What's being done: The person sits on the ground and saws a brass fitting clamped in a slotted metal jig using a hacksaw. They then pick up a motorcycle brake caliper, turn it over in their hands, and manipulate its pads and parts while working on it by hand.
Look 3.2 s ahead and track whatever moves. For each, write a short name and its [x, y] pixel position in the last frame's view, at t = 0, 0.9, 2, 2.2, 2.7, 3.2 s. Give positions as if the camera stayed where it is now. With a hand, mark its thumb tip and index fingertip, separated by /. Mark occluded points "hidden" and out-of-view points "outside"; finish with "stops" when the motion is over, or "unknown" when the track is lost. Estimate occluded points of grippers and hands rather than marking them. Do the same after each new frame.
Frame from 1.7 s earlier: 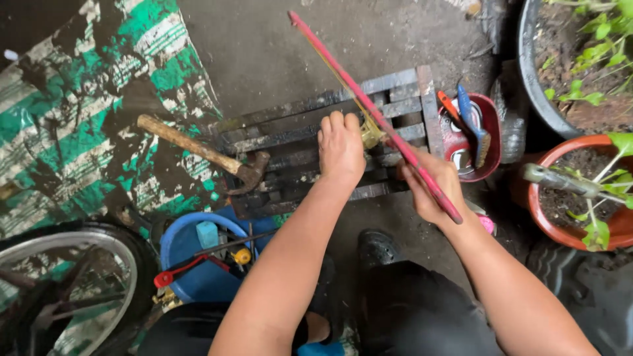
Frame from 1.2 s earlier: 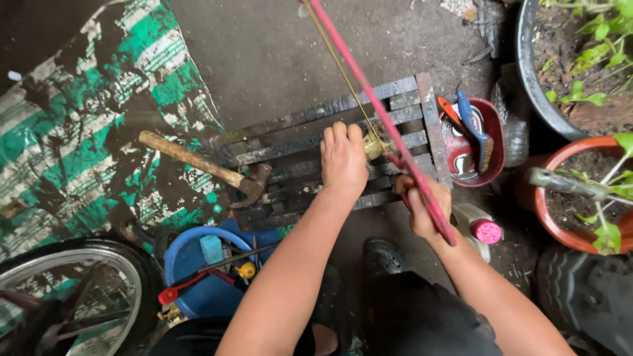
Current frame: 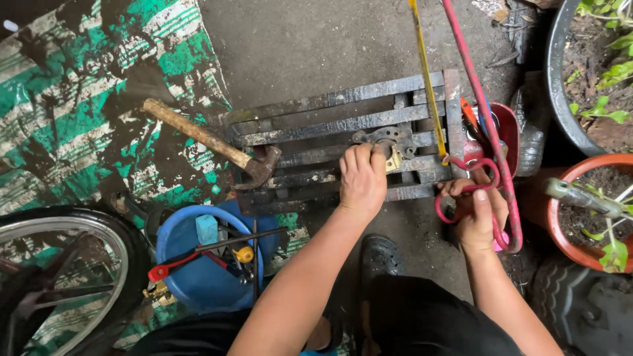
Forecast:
pink hacksaw with yellow blade: [463, 109] [462, 113] [453, 96] [474, 105] [409, 78] [353, 175]
brass-colored brake caliper: [388, 148] [385, 149] [393, 123] [391, 125] [335, 138] [297, 193]
left hand: [378, 150]/[379, 144] [380, 152]/[380, 142] [372, 118]/[371, 116] [372, 124]/[374, 119] [329, 155]/[327, 133] [274, 187]/[271, 170]
right hand: [482, 192]/[467, 176] [491, 188]/[483, 157] [470, 169]/[454, 160] [462, 166]/[468, 137] [421, 182]/[411, 149] [343, 242]/[316, 199]

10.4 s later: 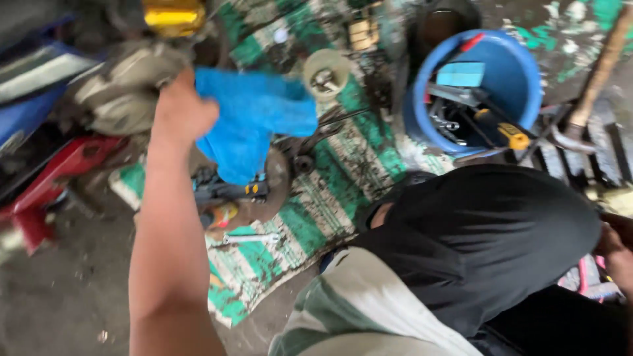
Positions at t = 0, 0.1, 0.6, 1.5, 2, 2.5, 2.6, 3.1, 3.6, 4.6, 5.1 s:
blue cloth: [249, 117] [267, 130] [289, 138] stops
dark-handled long-nose pliers: hidden hidden [358, 67] hidden hidden [364, 43] [356, 35] outside outside outside outside
left hand: [203, 105]/[193, 83] [229, 112]/[206, 79] [342, 127]/[330, 111] [366, 73]/[363, 50] [367, 61]/[365, 49] [346, 49]/[351, 39] [344, 45]/[348, 35] [346, 15]/[348, 17] outside outside outside
right hand: [600, 223]/[596, 212] [597, 223]/[598, 210] [563, 204]/[567, 190] [556, 208]/[559, 189] [559, 218]/[564, 195] [565, 207]/[568, 186] [572, 204]/[574, 180] [572, 191]/[573, 187] [572, 225]/[576, 220] unknown

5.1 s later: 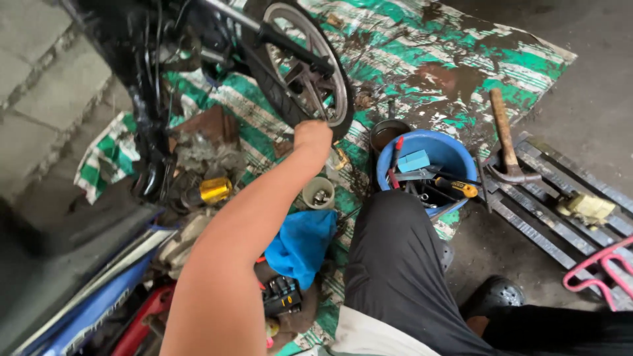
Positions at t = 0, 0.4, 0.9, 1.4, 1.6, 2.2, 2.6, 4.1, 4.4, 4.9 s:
brass-colored brake caliper: [586, 208] [586, 208] [586, 208] [586, 208] [586, 208] [586, 208] [586, 208] [541, 228] [509, 221] [499, 241]
dark-handled long-nose pliers: [305, 109] [297, 101] [279, 85] [536, 164] outside outside outside outside [632, 330] [597, 325]
left hand: [320, 131]/[318, 136] [312, 119]/[311, 126] [295, 103]/[293, 104] [530, 195]/[534, 191] [588, 232]/[598, 225] [631, 239]/[627, 234] outside outside [559, 240]/[558, 205] [535, 258]/[552, 226]

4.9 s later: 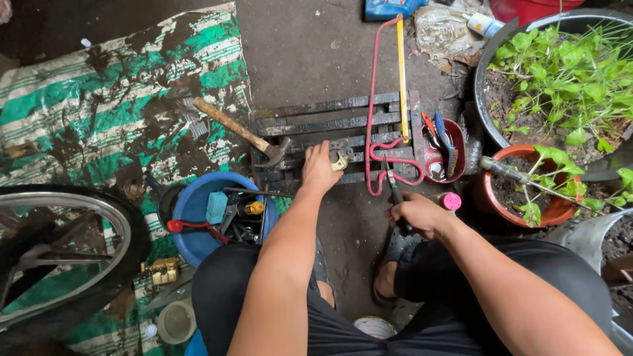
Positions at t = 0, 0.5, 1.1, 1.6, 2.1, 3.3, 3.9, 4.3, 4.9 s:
dark-handled long-nose pliers: [395, 193] [368, 191] [359, 179] [357, 174] [353, 172] [401, 132] [400, 131] stops
right hand: [391, 220]/[388, 209] [371, 215]/[368, 199] [366, 208]/[361, 188] [363, 203]/[366, 191] [361, 205]/[371, 189] [400, 158]/[411, 145] [394, 160]/[419, 137] [380, 151]/[418, 129] [379, 177]/[400, 134]

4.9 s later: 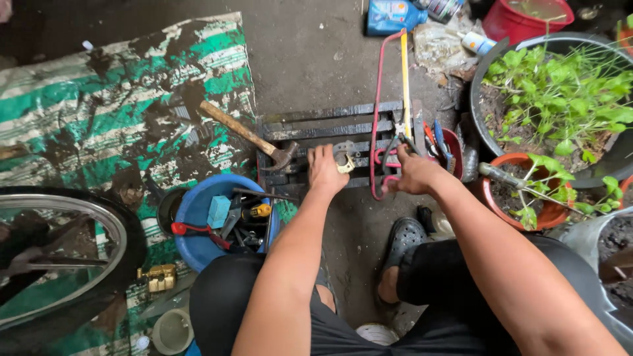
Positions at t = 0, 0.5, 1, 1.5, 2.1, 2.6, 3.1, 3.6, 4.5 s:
brass-colored brake caliper: [343, 158] [412, 136] [391, 170] [370, 185] stops
left hand: [344, 175]/[333, 148] [407, 164]/[391, 120] [373, 153]/[367, 123] [375, 174]/[361, 143] [365, 167]/[364, 149] [355, 162]/[356, 145] [358, 163]/[360, 147] stops
right hand: [383, 183]/[401, 142] [442, 137]/[421, 131] [416, 160]/[410, 154] [417, 154]/[400, 162] [402, 170]/[397, 168] [402, 164]/[394, 165] [405, 159]/[397, 169] [400, 159]/[400, 172] [400, 160]/[401, 174]

